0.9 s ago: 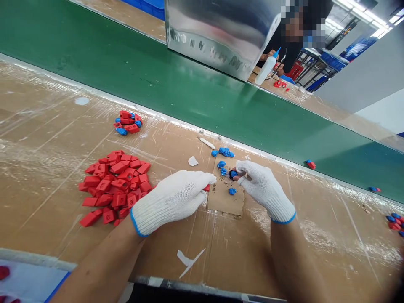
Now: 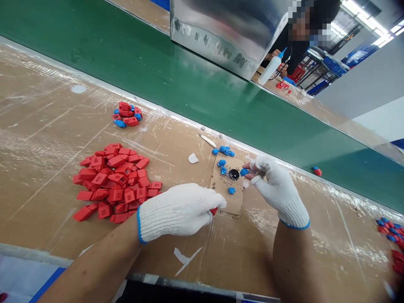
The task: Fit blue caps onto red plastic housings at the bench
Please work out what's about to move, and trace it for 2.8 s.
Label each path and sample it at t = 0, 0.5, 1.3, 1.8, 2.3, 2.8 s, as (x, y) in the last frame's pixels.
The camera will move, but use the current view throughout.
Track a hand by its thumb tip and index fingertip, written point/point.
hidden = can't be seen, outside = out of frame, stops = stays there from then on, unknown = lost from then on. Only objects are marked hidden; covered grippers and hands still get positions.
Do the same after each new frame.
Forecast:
red plastic housing: (214, 210) (226, 186) (231, 193) (228, 198) (230, 202) (322, 206)
blue plastic cap: (244, 173) (269, 184) (252, 195) (240, 201) (238, 202) (343, 205)
left hand: (205, 210)/(211, 217) (224, 195)/(222, 192) (232, 185)/(230, 205) (231, 187)/(225, 208) (241, 191)/(229, 214) (231, 201)/(240, 223)
right hand: (248, 174)/(253, 171) (270, 189)/(293, 189) (251, 197)/(269, 206) (240, 201)/(252, 220) (240, 199)/(249, 225) (380, 225)/(324, 202)

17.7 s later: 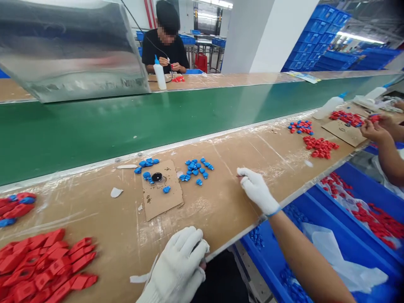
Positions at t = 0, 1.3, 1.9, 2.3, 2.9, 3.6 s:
handful of blue caps: hidden hidden hidden hidden (215, 174) (200, 170)
left hand: (192, 260)/(204, 257) (199, 256)/(209, 252) (193, 265)/(206, 256) (193, 262)/(205, 254) stops

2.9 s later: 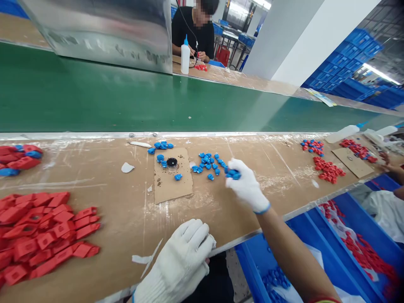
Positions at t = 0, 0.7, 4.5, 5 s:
handful of blue caps: (233, 174) (216, 166) hidden hidden
right hand: (227, 181)/(230, 175) (210, 172)/(209, 154) (229, 215)/(233, 203) unknown

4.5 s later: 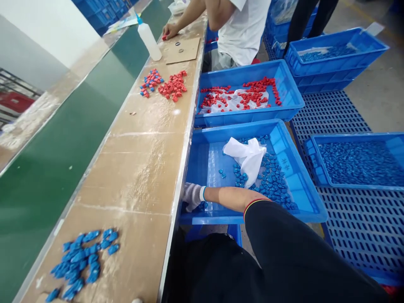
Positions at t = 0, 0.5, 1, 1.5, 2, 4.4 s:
handful of blue caps: hidden hidden hidden (141, 215) (78, 252) hidden

